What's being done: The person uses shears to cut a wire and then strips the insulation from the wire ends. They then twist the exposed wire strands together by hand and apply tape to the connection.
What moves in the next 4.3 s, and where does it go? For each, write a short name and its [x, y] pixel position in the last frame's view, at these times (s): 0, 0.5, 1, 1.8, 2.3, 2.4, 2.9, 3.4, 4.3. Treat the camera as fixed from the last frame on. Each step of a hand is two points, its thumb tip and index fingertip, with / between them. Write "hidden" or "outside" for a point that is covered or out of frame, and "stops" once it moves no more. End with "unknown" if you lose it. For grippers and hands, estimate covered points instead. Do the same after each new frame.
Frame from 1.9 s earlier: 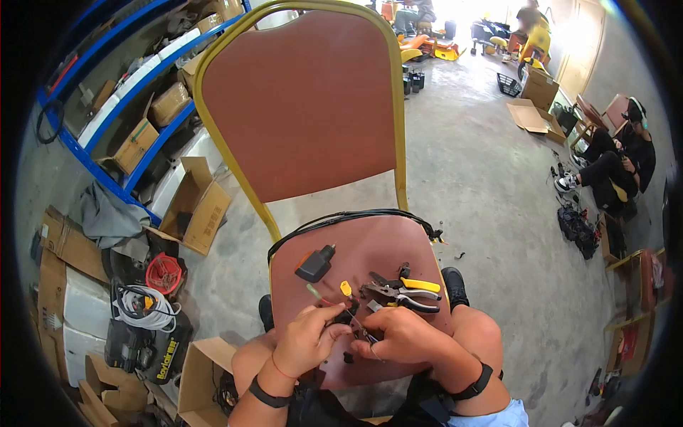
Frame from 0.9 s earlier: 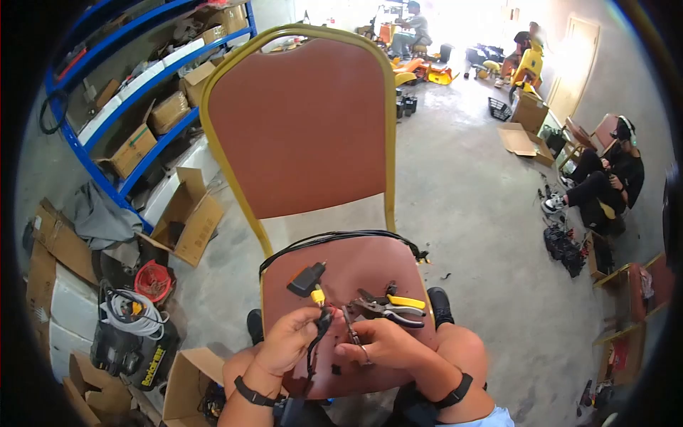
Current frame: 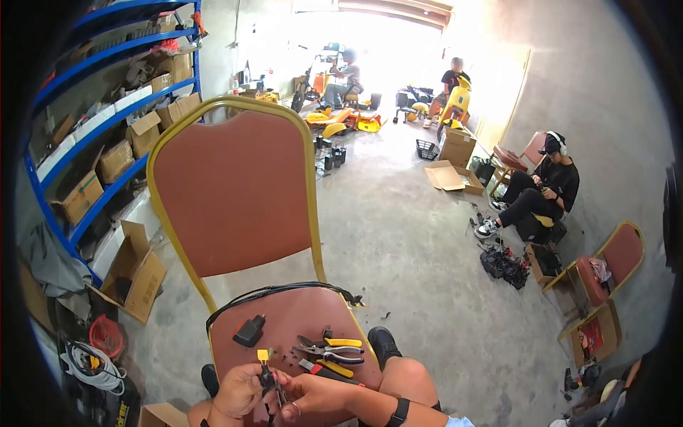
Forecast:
black cable with yellow connector: [267, 381] [263, 379] [233, 355] [241, 356] [236, 358] [244, 362] [255, 371] [255, 368] [247, 365]
small metal scissors: [281, 396] [276, 393] [294, 354] [263, 355] stops
black and grey long-nose pliers: [331, 353] [331, 353] [331, 353] [331, 353] [321, 352] [322, 354] [324, 354] [321, 352] [292, 384]
left hand: [257, 377]/[278, 376] [255, 378]/[272, 375] [225, 357]/[235, 348] [232, 354]/[241, 347] [237, 359]/[241, 351] [251, 365]/[249, 350] [260, 376]/[257, 369] [259, 374]/[258, 369] [251, 370]/[251, 365]
right hand: [283, 411]/[270, 405] [282, 413]/[265, 401] [300, 363]/[296, 349] [281, 353]/[277, 349] [337, 357]/[341, 342] [340, 362]/[342, 345] [348, 365]/[341, 348] [340, 355]/[339, 346] [314, 400]/[303, 378]

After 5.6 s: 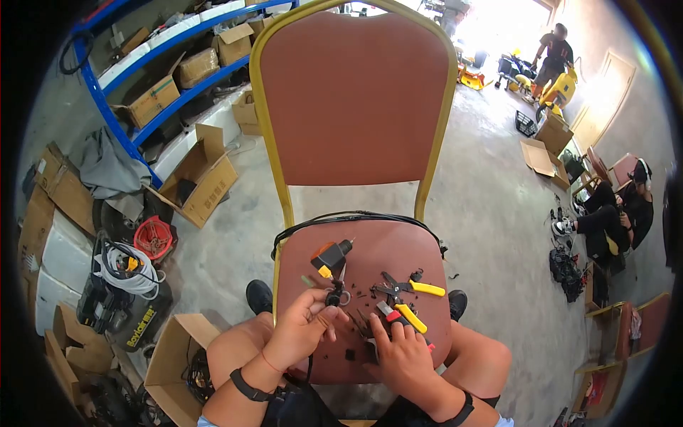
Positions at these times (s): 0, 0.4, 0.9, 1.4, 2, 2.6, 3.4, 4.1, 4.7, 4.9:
black cable with yellow connector: [332, 300] [332, 301] [337, 304] [335, 302] [336, 302] [343, 311] [337, 314] [340, 318] [347, 321] [350, 321]
black and grey long-nose pliers: [369, 333] [379, 338] [385, 329] [384, 328] [370, 330] [378, 328] [375, 327] [378, 326] [376, 327] [372, 327]
left hand: [334, 309]/[335, 297] [332, 308]/[339, 296] [334, 308]/[346, 305] [325, 302]/[345, 306] [337, 313]/[340, 300] [341, 323]/[338, 305] [331, 326]/[333, 309] [337, 330]/[338, 312] [347, 331]/[345, 313] [349, 334]/[346, 318]
right hand: [371, 365]/[379, 318] [384, 359]/[391, 321] [383, 346]/[370, 335] [379, 349]/[370, 338] [383, 350]/[368, 327] [395, 347]/[383, 322] [394, 344]/[376, 317] [402, 343]/[379, 319] [393, 344]/[376, 318] [383, 345]/[372, 319]

